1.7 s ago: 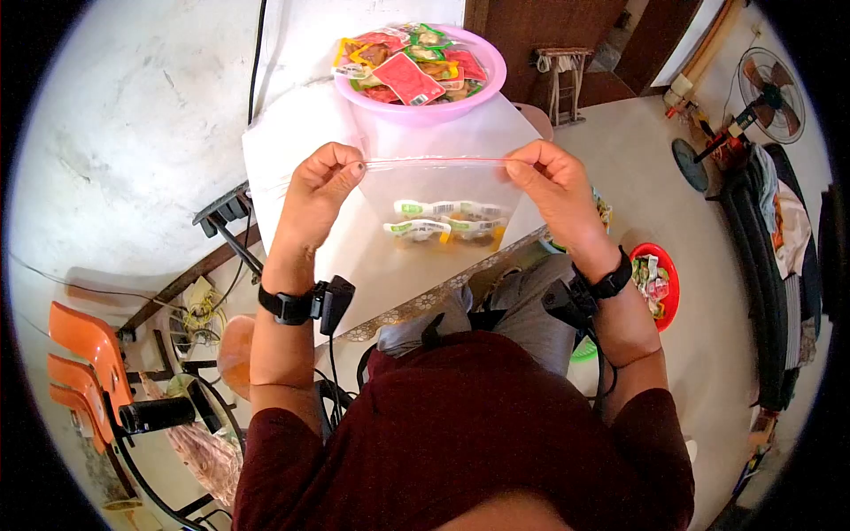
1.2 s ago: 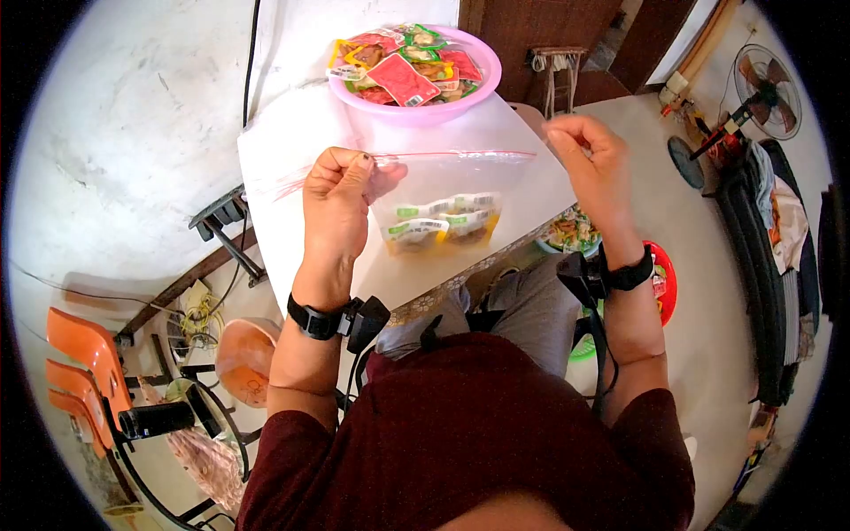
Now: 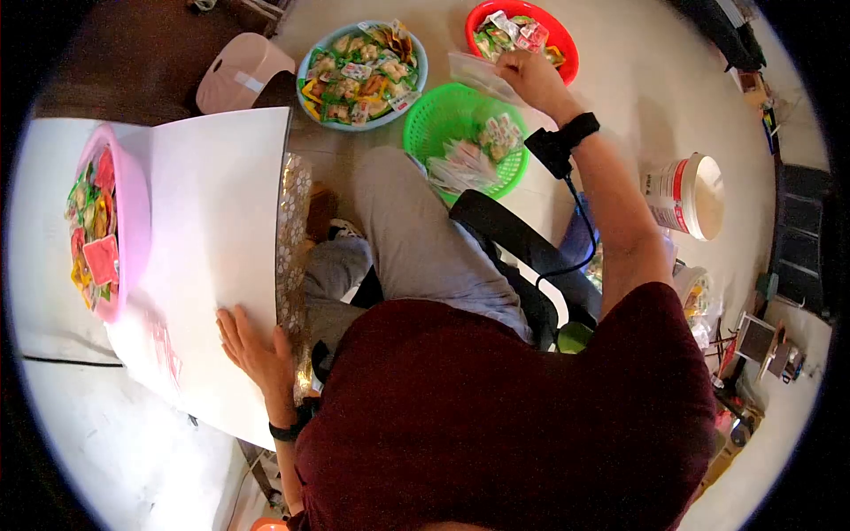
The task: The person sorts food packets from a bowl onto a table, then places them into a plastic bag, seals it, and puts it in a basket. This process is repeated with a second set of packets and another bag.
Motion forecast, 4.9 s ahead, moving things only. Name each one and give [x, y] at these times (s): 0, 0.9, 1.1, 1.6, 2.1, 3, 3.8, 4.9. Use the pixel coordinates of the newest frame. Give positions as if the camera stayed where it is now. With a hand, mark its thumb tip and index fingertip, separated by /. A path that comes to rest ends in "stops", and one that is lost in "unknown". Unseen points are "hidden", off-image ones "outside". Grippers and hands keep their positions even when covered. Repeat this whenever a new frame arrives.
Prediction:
clear zip bag of yellow snack packets: [486, 80] [480, 142] [480, 142] [480, 142] hidden hidden hidden hidden
red snack packet: [102, 259] [102, 259] [102, 259] [102, 259] [102, 259] [73, 278] [163, 314] [163, 314]
left hand: [274, 327]/[235, 306] [273, 327]/[234, 305] [275, 328]/[236, 305] [214, 329]/[192, 320] [200, 341]/[177, 337] [196, 344]/[175, 342] [189, 358]/[170, 347] [190, 358]/[170, 348]
right hand: [497, 70]/[501, 70] [509, 160]/[514, 150] [517, 151]/[524, 141] [408, 73]/[402, 62] [123, 295]/[112, 281] [81, 280]/[76, 267] [134, 314]/[124, 314] [83, 279]/[82, 278]

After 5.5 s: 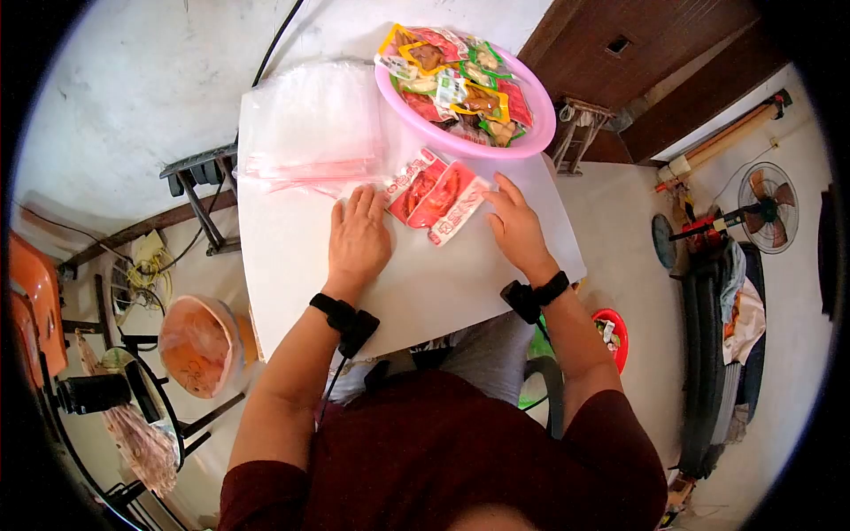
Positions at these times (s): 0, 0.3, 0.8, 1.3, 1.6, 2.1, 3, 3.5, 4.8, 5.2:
red snack packet: [413, 186] [413, 186] [413, 186] [413, 186] [413, 186] [413, 186] [397, 174] [382, 183] stops
red snack packet: [449, 203] [449, 203] [449, 203] [449, 203] [449, 203] [449, 203] [422, 182] [403, 191] stops
red snack packet: [420, 106] [420, 106] [420, 103] [501, 121] [549, 190] [496, 216] [456, 201] [435, 205] stops
red snack packet: [515, 102] [515, 102] [515, 102] [515, 102] [515, 102] [515, 102] [515, 102] [511, 98] [497, 216] [485, 204]
left hand: [376, 222]/[380, 195] [378, 220]/[379, 193] [378, 225]/[378, 193] [377, 222]/[382, 194] [379, 222]/[382, 195] [380, 225]/[382, 193] [425, 245]/[402, 196] [418, 243]/[400, 195] [419, 239]/[403, 196] [425, 249]/[418, 204]
right hand: [493, 207]/[491, 199] [481, 145]/[478, 141] [449, 111]/[451, 109] [542, 121]/[540, 126] [562, 210]/[568, 202] [488, 244]/[499, 207] [462, 207]/[466, 184] [522, 119]/[520, 118] [495, 270]/[489, 274] [455, 255]/[462, 212]

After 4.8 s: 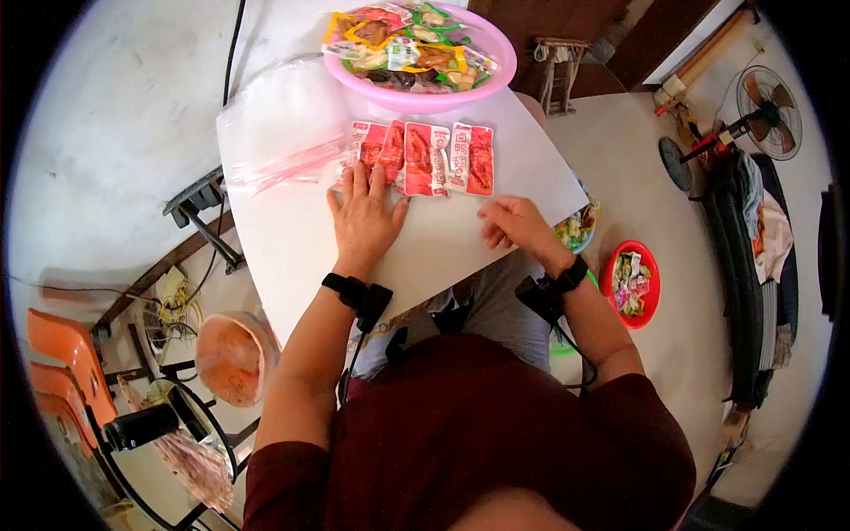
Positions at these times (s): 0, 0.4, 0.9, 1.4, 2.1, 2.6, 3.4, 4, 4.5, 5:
red snack packet: [471, 159] [461, 152] [425, 154] [432, 156] stops
clear zip bag with red seal: hidden hidden hidden [280, 124] [305, 100] [511, 173] [528, 191] [520, 201] [501, 187] [498, 189]
left hand: [403, 201]/[377, 164] [409, 209]/[393, 168] [333, 185]/[324, 162] [291, 155]/[289, 156] [268, 116]/[272, 112] [502, 225]/[505, 222] [509, 245]/[509, 242] [506, 213]/[504, 212] [492, 229]/[488, 211] [437, 181]/[403, 165]
right hand: [482, 213]/[480, 219] [443, 208]/[440, 165] [407, 206]/[413, 160] [503, 241]/[506, 217] [518, 252]/[518, 234] [517, 249]/[505, 246] [524, 246]/[521, 246] [513, 259]/[524, 257] [523, 248]/[526, 246] [509, 258]/[515, 258]

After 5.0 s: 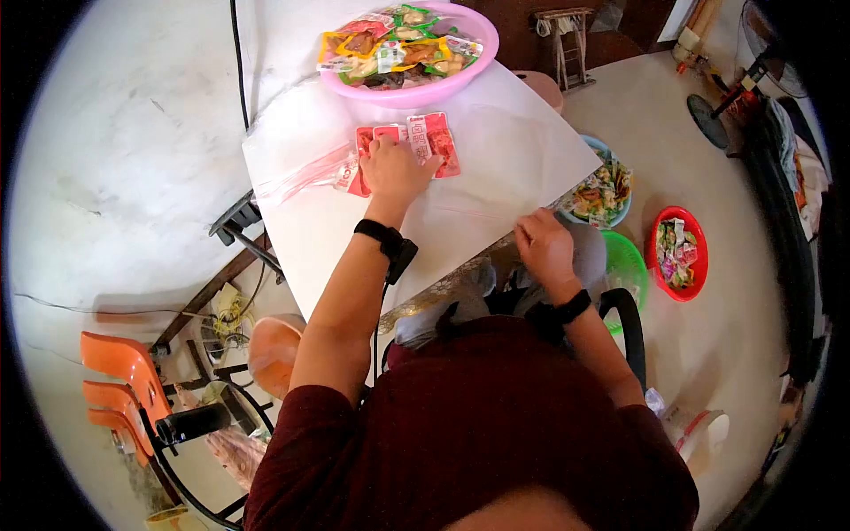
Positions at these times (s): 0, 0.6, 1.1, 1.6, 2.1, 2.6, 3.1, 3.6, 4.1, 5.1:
red snack packet: [434, 143] [434, 143] [441, 136] [407, 211] [452, 234] [459, 214] [466, 178] [469, 176] [469, 174] [477, 157]
left hand: [436, 165]/[404, 156] [447, 165]/[413, 141] [444, 151]/[424, 140] [378, 207]/[378, 196] [432, 232]/[431, 216] [446, 236]/[444, 230] [441, 222]/[438, 213] [460, 211]/[464, 197] [464, 205]/[471, 192] [463, 189]/[465, 184]
right hand: [517, 229]/[523, 228] [515, 236]/[522, 236] [515, 235]/[521, 238] [523, 226]/[531, 231] [505, 236]/[510, 235] [499, 244]/[498, 239] [499, 246]/[497, 244] [495, 246]/[496, 244] [500, 245]/[498, 241] [509, 243]/[509, 235]

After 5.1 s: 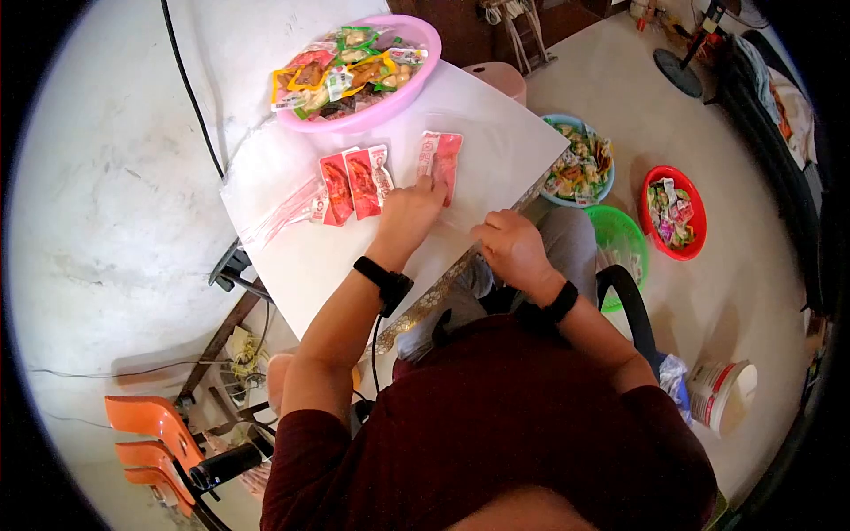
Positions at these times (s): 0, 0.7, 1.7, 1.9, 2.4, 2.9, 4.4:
red snack packet: [335, 187] [335, 187] [335, 187] [335, 187] [360, 245] stops
red snack packet: [368, 181] [368, 181] [368, 181] [368, 181] [382, 218] [365, 230] [467, 201]
red snack packet: [438, 165] [440, 149] [446, 140] stops
clear zip bag with red seal: [465, 173] [463, 169] [451, 162] [452, 162] [455, 166] [460, 169] [470, 167]
left hand: [430, 199]/[431, 194] [439, 179]/[436, 176] [399, 198]/[381, 182] [374, 202]/[343, 192] [374, 217]/[355, 204] [355, 233]/[347, 210] [449, 219]/[454, 196]
right hand: [485, 244]/[482, 237] [483, 239]/[480, 235] [483, 231]/[480, 222] stops

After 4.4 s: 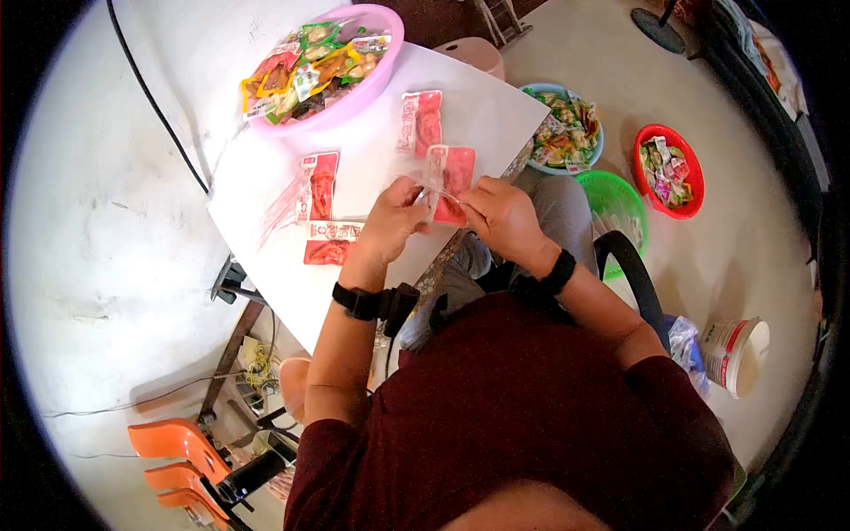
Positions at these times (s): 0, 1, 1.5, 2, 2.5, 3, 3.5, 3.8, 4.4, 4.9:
red snack packet: [332, 244] [332, 244] [332, 244] [338, 245] [386, 259] [445, 163] [465, 125] stops
red snack packet: [449, 183] [465, 130] [465, 127] [465, 127] [465, 127] [465, 127] hidden hidden hidden hidden
left hand: [431, 204]/[433, 180] [455, 181]/[449, 153] [340, 249]/[332, 221] [325, 262]/[301, 216] [347, 265]/[354, 259] [427, 192]/[432, 189] [463, 152]/[460, 146] [471, 146]/[467, 146] [317, 217]/[299, 217] [328, 223]/[305, 219]

